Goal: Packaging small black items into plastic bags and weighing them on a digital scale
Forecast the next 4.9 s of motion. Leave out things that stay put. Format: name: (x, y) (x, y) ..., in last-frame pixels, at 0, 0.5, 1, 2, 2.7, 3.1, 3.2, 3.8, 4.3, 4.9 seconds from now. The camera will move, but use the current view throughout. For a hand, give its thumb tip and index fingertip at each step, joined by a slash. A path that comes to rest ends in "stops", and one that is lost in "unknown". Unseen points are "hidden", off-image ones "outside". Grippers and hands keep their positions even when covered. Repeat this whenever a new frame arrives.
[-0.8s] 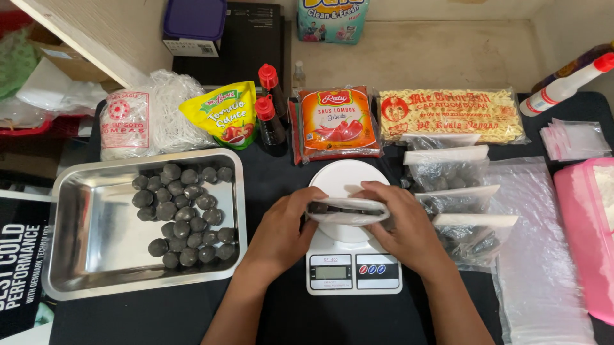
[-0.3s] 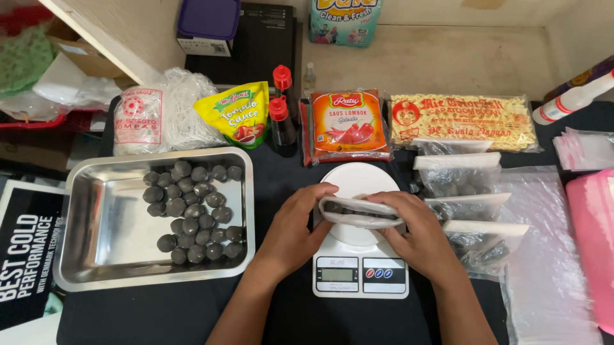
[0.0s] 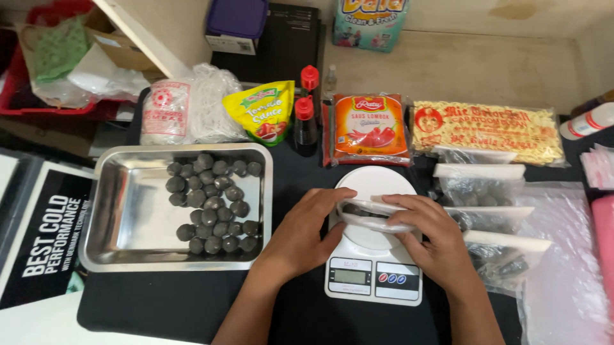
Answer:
small clear plastic bag of black balls: (374, 215) (374, 215) (375, 215) (389, 220) (381, 218) (379, 220) (378, 217) stops
small black ball: (239, 208) (238, 208) (265, 199) hidden hidden hidden hidden hidden hidden hidden
left hand: (341, 227)/(353, 194) (247, 212)/(236, 202) (267, 212)/(253, 200) (376, 215)/(382, 204) (361, 223)/(379, 213) (352, 216)/(373, 206) (352, 218)/(369, 199) (359, 223)/(366, 187) (356, 223)/(366, 183) (248, 192)/(228, 175)
right hand: (396, 226)/(388, 225) (400, 227)/(389, 224) (381, 237)/(390, 222) (382, 231)/(394, 229) (390, 230)/(398, 201) (381, 230)/(385, 202) (386, 229)/(388, 203) (392, 225)/(395, 197) (393, 225)/(393, 197) (389, 230)/(392, 198)

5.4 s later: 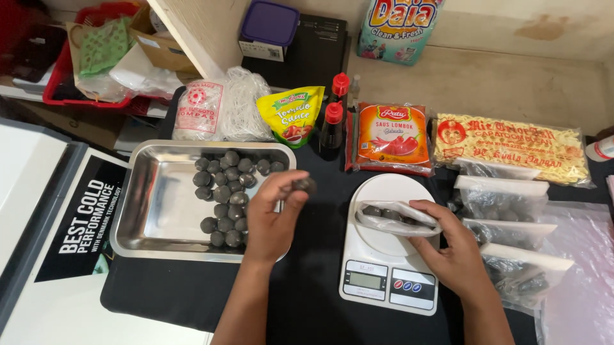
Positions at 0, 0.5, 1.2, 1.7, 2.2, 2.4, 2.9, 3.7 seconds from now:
small clear plastic bag of black balls: (397, 218) (397, 219) (400, 221) (422, 225) (402, 222) (403, 222) (399, 221) (394, 220)
small black ball: (304, 185) (298, 179) (374, 212) hidden hidden hidden hidden hidden
left hand: (305, 191)/(307, 177) (286, 186)/(295, 173) (370, 224)/(373, 202) (412, 223)/(414, 221) (384, 238)/(392, 205) (385, 225)/(395, 206) (388, 229)/(388, 191) (255, 186)/(237, 176)
right hand: (412, 235)/(413, 204) (422, 237)/(415, 202) (415, 234)/(415, 203) (411, 235)/(412, 206) (415, 235)/(411, 211) (419, 234)/(416, 217) (415, 237)/(418, 210) (417, 232)/(411, 211)

